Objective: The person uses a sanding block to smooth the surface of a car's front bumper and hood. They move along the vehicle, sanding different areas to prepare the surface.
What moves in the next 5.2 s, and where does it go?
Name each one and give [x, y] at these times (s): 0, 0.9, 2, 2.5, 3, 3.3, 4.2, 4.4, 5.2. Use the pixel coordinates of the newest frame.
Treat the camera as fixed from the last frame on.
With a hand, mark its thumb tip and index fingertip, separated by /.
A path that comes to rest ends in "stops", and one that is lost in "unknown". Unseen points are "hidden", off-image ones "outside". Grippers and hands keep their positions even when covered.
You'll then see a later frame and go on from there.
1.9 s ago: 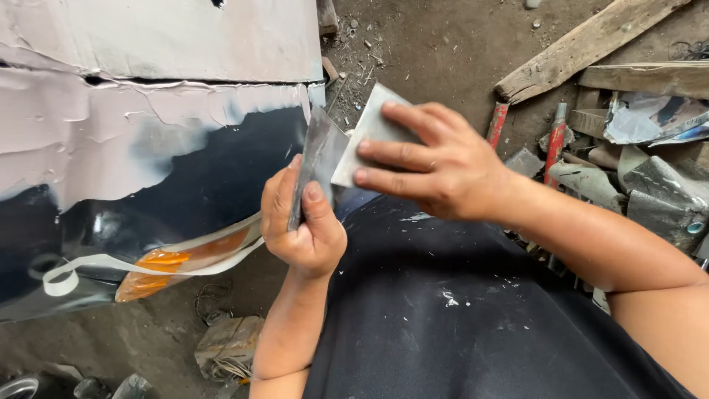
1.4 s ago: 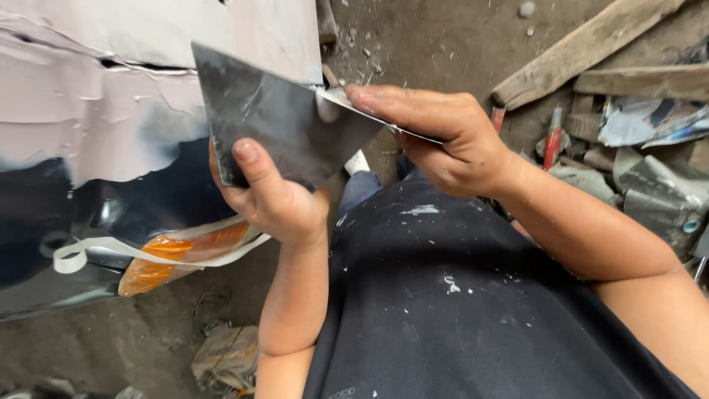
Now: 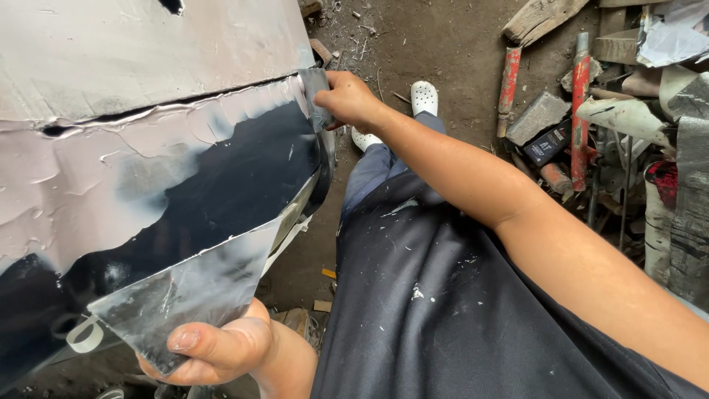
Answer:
trapezoid metal putty scraper: [191, 294] [216, 296] [236, 327] [249, 316] [254, 308] [249, 302] [248, 245] [242, 243] [210, 247]
rectangular metal filler spreader: [317, 98] [310, 104] [316, 125] [314, 131] [309, 122] [304, 108] outside outside [358, 173]
left hand: [177, 327]/[131, 310] [204, 329]/[186, 309] [223, 364]/[225, 330] [233, 359]/[216, 317] [234, 347]/[219, 302] [221, 339]/[251, 295] [227, 275]/[233, 232] [220, 271]/[230, 230] [160, 293]/[149, 231]
right hand: [317, 99]/[307, 90] [307, 114]/[296, 99] [318, 141]/[295, 116] [317, 153]/[288, 113] [312, 150]/[279, 95] [307, 138]/[272, 74] [214, 32]/outside [179, 41]/outside [408, 193]/[344, 175]

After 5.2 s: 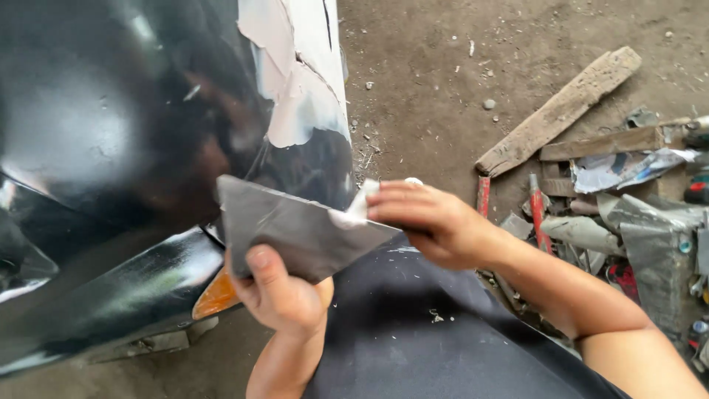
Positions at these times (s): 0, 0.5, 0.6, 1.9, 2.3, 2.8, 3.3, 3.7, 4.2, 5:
trapezoid metal putty scraper: [294, 231] [243, 291] [241, 293] [261, 265] [233, 283] [238, 282] [276, 251] [277, 232] [265, 229] [290, 216]
rectangular metal filler spreader: [382, 208] [278, 123] [269, 124] [330, 229] [281, 127] [286, 126] [356, 206] [359, 176] [356, 214] [336, 160]
left hand: [260, 250]/[254, 217] [214, 319]/[197, 293] [213, 323]/[197, 302] [234, 286]/[226, 265] [198, 309]/[187, 272] [201, 308]/[194, 280] [258, 274]/[241, 250] [273, 255]/[258, 240] [259, 257]/[230, 252] [281, 208]/[258, 193]
right hand: [410, 227]/[377, 205] [298, 170]/[275, 142] [290, 170]/[265, 142] [375, 255]/[334, 241] [292, 177]/[273, 151] [300, 173]/[278, 150] [388, 235]/[352, 212] [380, 221]/[353, 192] [378, 245]/[353, 232] [345, 156]/[336, 148]

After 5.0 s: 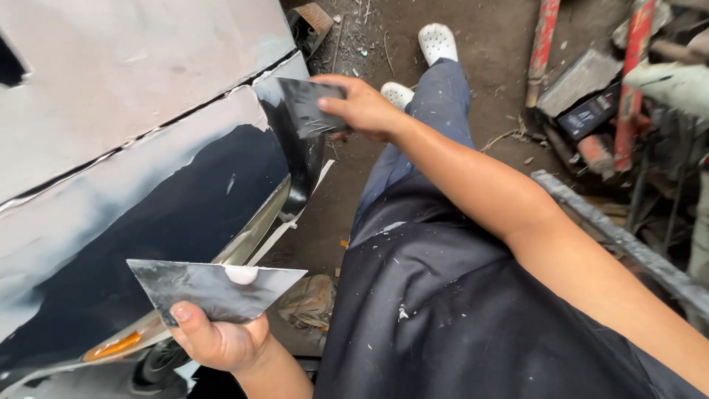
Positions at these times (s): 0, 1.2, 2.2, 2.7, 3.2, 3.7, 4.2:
trapezoid metal putty scraper: [211, 290] [245, 270] [246, 265] [269, 226] [316, 221] [252, 238] [282, 184]
rectangular metal filler spreader: [311, 106] [277, 96] [298, 121] [333, 124] [337, 263] [298, 207] [343, 56]
left hand: [181, 310]/[173, 263] [215, 283]/[207, 249] [214, 280]/[213, 249] [237, 235]/[243, 205] [293, 218]/[303, 186] [221, 232]/[226, 203] [244, 171]/[254, 148]
right hand: [320, 103]/[311, 84] [283, 87]/[279, 62] [297, 112]/[286, 91] [349, 134]/[320, 106] [363, 294]/[329, 303] [345, 233]/[300, 227] [365, 77]/[324, 55]

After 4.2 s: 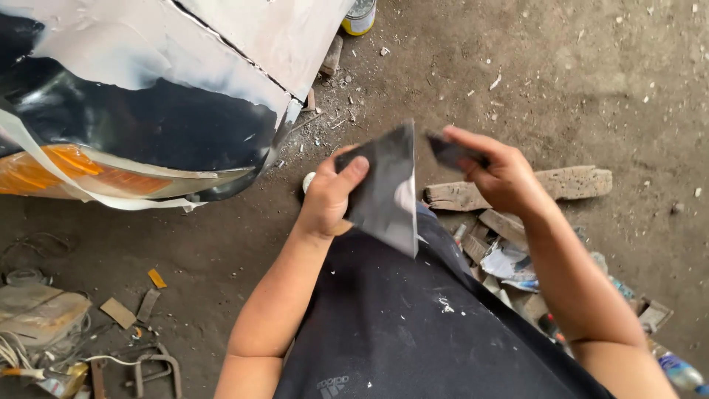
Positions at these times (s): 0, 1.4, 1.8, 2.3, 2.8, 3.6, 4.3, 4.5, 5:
trapezoid metal putty scraper: [383, 188] [397, 76] [396, 52] outside [397, 38] outside outside outside outside
rectangular metal filler spreader: [454, 152] [430, 80] [453, 53] outside outside outside outside outside outside
left hand: [365, 162]/[377, 154] [392, 91]/[390, 70] [379, 60]/[369, 45] [452, 12]/[434, 4] [384, 40]/[364, 41] outside outside outside outside
right hand: [457, 170]/[443, 142] [436, 125]/[418, 96] [467, 86]/[456, 57] [516, 20]/outside outside outside outside outside outside

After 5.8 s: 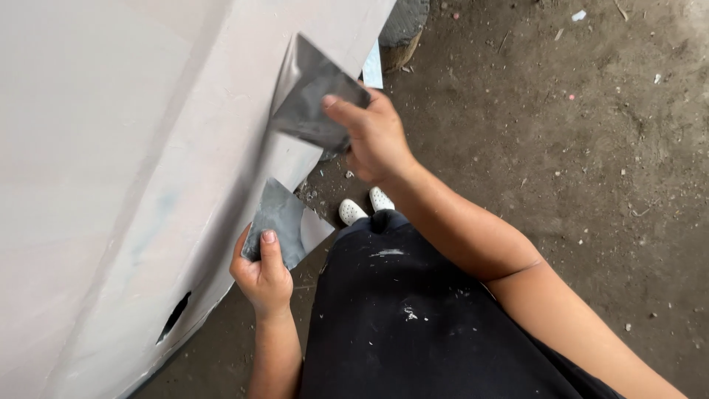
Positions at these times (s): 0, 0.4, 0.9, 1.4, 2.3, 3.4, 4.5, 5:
trapezoid metal putty scraper: [285, 225] [288, 229] [300, 226] [305, 220] [309, 218] [286, 230] [285, 254] [299, 249]
rectangular metal filler spreader: [316, 95] [366, 86] [358, 64] [413, 65] [350, 92] [350, 204] [376, 32] [344, 43]
left hand: [266, 231]/[273, 225] [270, 237]/[280, 227] [284, 231]/[288, 218] [286, 225]/[293, 218] [293, 224]/[296, 213] [277, 249]/[271, 231] [269, 266]/[268, 246] [282, 262]/[280, 242]
right hand: [334, 97]/[327, 84] [373, 80]/[369, 76] [365, 51]/[366, 46] [429, 59]/[429, 54] [355, 91]/[346, 74] [387, 228]/[349, 208] [379, 52]/[370, 18] [349, 67]/[336, 18]

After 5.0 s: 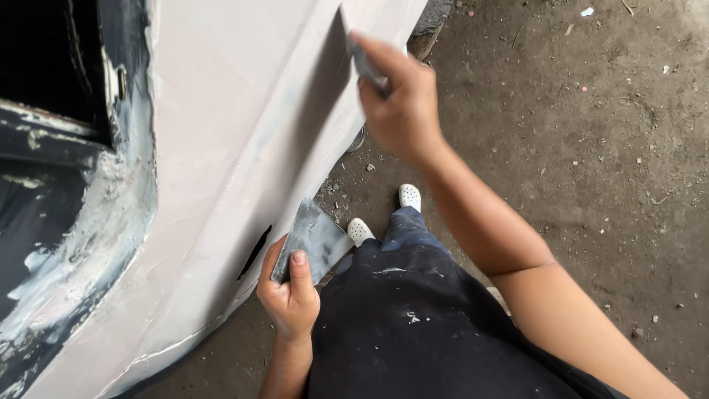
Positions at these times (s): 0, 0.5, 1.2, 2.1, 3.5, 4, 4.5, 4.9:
trapezoid metal putty scraper: [314, 242] [266, 300] [307, 292] [274, 274] [364, 231] [360, 212] [344, 233] [387, 187]
rectangular metal filler spreader: [361, 53] [278, 205] [303, 143] [389, 44] [391, 246] [466, 163] outside outside
left hand: [298, 252]/[296, 235] [240, 319]/[226, 299] [286, 304]/[290, 283] [244, 288]/[255, 275] [356, 245]/[355, 225] [357, 219]/[354, 208] [343, 221]/[333, 217] [386, 189]/[378, 185]
right hand: [364, 75]/[356, 32] [308, 230]/[272, 201] [312, 156]/[294, 126] [394, 46]/[390, 56] [400, 280]/[376, 264] [472, 173]/[459, 144] outside outside

